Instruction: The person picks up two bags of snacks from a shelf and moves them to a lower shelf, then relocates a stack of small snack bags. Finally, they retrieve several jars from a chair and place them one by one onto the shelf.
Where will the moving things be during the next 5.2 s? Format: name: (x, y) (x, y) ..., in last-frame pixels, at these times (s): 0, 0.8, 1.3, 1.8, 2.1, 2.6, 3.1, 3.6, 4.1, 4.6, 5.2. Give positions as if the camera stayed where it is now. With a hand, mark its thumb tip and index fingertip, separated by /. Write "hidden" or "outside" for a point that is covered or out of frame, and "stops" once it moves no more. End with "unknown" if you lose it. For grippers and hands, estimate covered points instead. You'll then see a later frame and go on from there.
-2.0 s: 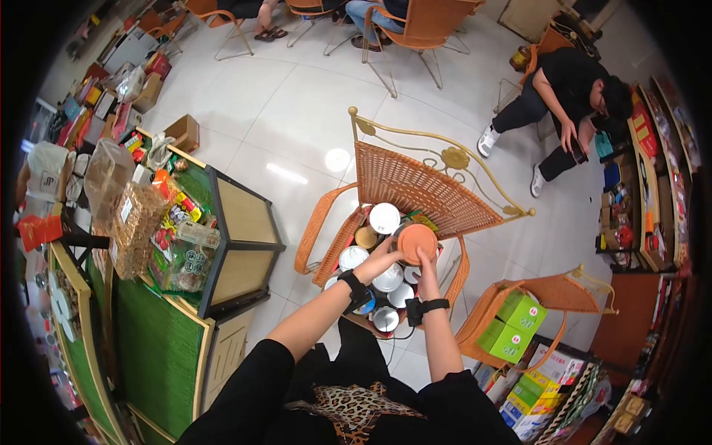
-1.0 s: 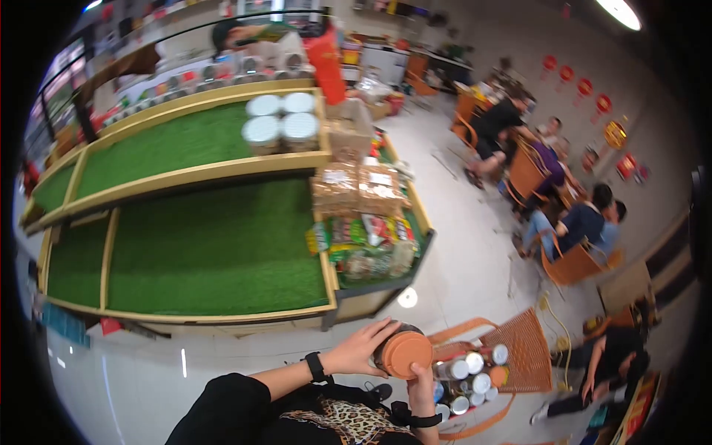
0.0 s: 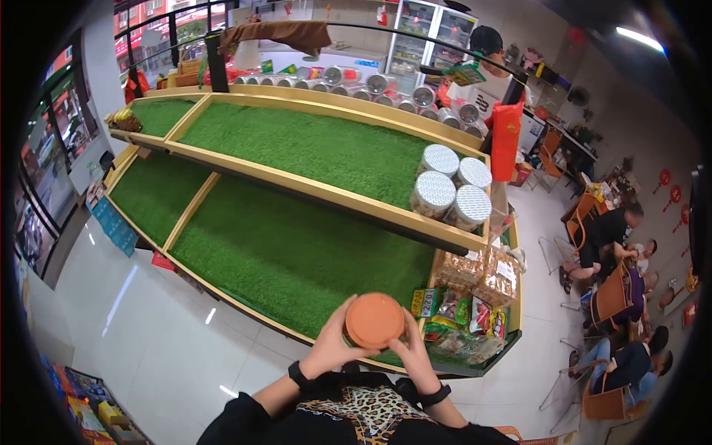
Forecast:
orange-lidded jar with reddish snacks: (374, 323) (399, 159) (390, 174) stops
left hand: (377, 351)/(354, 298) (398, 183)/(386, 136) (381, 188)/(377, 161) (359, 271)/(366, 232) (363, 290)/(376, 261) (394, 405)/(414, 378) outside outside outside outside outside
right hand: (386, 341)/(404, 308) (411, 170)/(425, 156) (403, 193)/(419, 170) (374, 317)/(394, 306) (343, 385)/(355, 378) outside outside outside outside outside outside

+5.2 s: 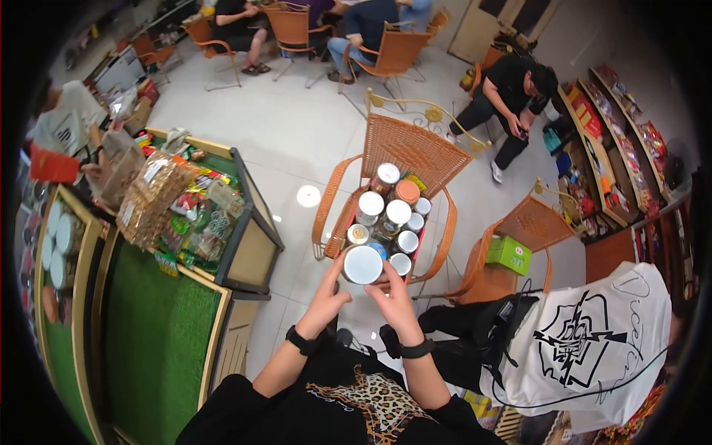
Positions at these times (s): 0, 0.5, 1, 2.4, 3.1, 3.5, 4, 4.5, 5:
clear jar with pale blue lid: (363, 266) (259, 325) (97, 359) (53, 336) stops
left hand: (347, 299)/(345, 254) (259, 388)/(224, 324) (124, 405)/(88, 365) (80, 363)/(63, 353) (180, 324)/(165, 288) (253, 317)/(242, 275) (348, 245)/(350, 209) (397, 182)/(397, 189) (404, 190)/(404, 194)
right hand: (364, 289)/(378, 260) (268, 361)/(263, 315) (107, 387)/(82, 351) (128, 331)/(125, 318) (318, 363)/(324, 347) (375, 373)/(382, 358) (419, 316)/(425, 303) (413, 202)/(426, 197) (399, 199)/(419, 185)

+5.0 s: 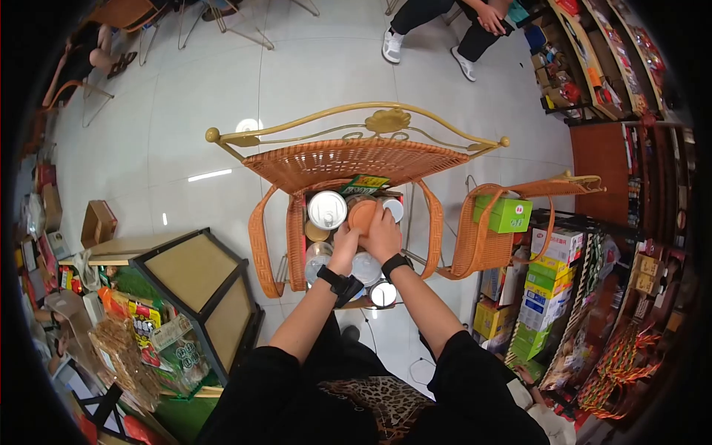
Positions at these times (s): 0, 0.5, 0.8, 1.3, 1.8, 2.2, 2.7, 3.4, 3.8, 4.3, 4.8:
orange-lidded jar with brown snacks: (364, 217) (384, 226) (432, 337) outside outside outside outside outside outside outside outside
left hand: (360, 229)/(361, 221) (377, 249)/(374, 230) (412, 363)/(403, 342) outside outside outside outside outside outside outside outside
right hand: (357, 237)/(380, 203) (376, 250)/(406, 210) (425, 350)/(471, 313) outside outside outside outside unknown

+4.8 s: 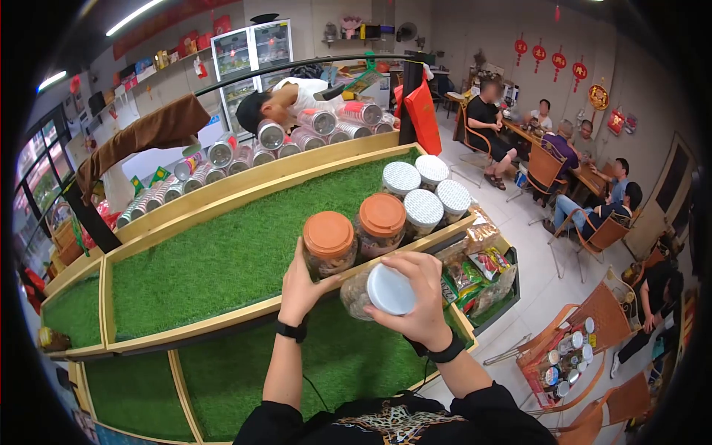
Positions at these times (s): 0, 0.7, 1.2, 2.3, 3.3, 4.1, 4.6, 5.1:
clear jar with pale blue lid: (379, 291) (279, 260) (279, 255) (285, 260) stops
clear pull-tab can with pale label: (574, 340) (574, 340) (574, 340) (574, 340) (574, 340) (574, 340) (573, 340) (595, 338)
left hand: (335, 275)/(297, 238) (283, 296)/(264, 270) (294, 276)/(270, 255) (544, 356)/(547, 328) (608, 371)/(615, 350) (573, 337)/(566, 339) (581, 335)/(573, 334) (591, 338)/(595, 330)
right hand: (371, 307)/(388, 259) (272, 278)/(273, 238) (387, 301)/(392, 276) (581, 401)/(589, 393) (599, 431)/(603, 427) (582, 346)/(585, 342) (574, 343)/(575, 346) (602, 346)/(601, 341)

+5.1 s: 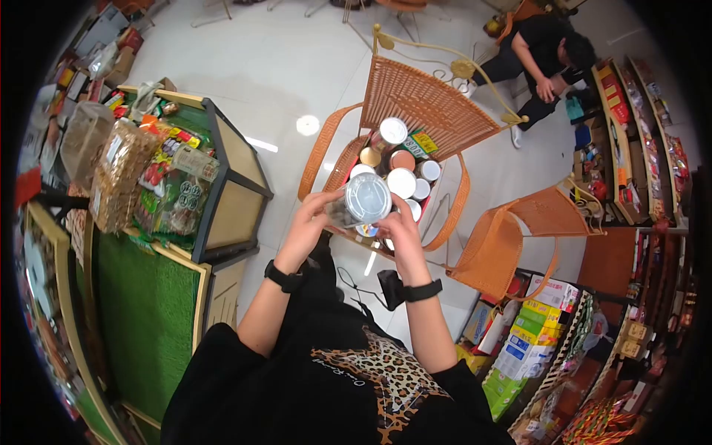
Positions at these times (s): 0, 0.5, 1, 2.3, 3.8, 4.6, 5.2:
clear pull-tab can with pale label: (360, 201) (281, 416) outside hidden (81, 400) stops
left hand: (325, 224)/(341, 195) (272, 430)/(233, 397) outside unknown
right hand: (380, 222)/(388, 197) outside outside unknown

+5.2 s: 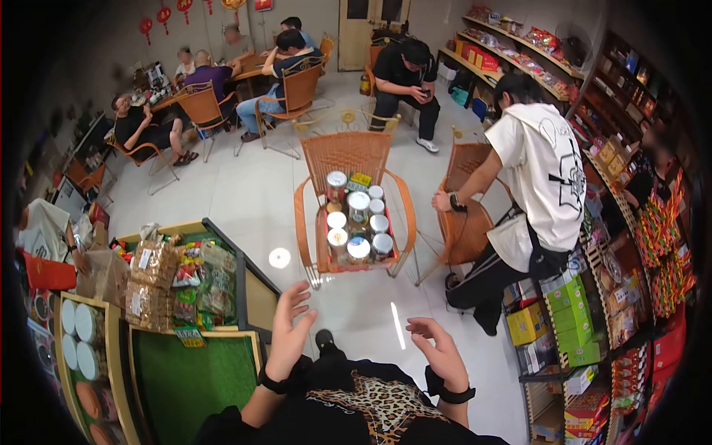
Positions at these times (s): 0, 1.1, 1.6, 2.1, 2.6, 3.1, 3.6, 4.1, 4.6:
clear pull-tab can with green label: (358, 207) (358, 207) (359, 204) (337, 199) (270, 266) (270, 435) outside outside hidden
left hand: (315, 315)/(307, 286) (325, 189)/(326, 185) (358, 198)/(353, 203) (328, 200)/(328, 199) (301, 314)/(265, 284) (334, 440)/outside outside outside unknown
right hand: (412, 338)/(411, 322) (373, 186)/(374, 187) (368, 206)/(372, 206) (351, 198)/(351, 198) (299, 246)/(277, 240) (303, 406)/(250, 416) outside outside unknown

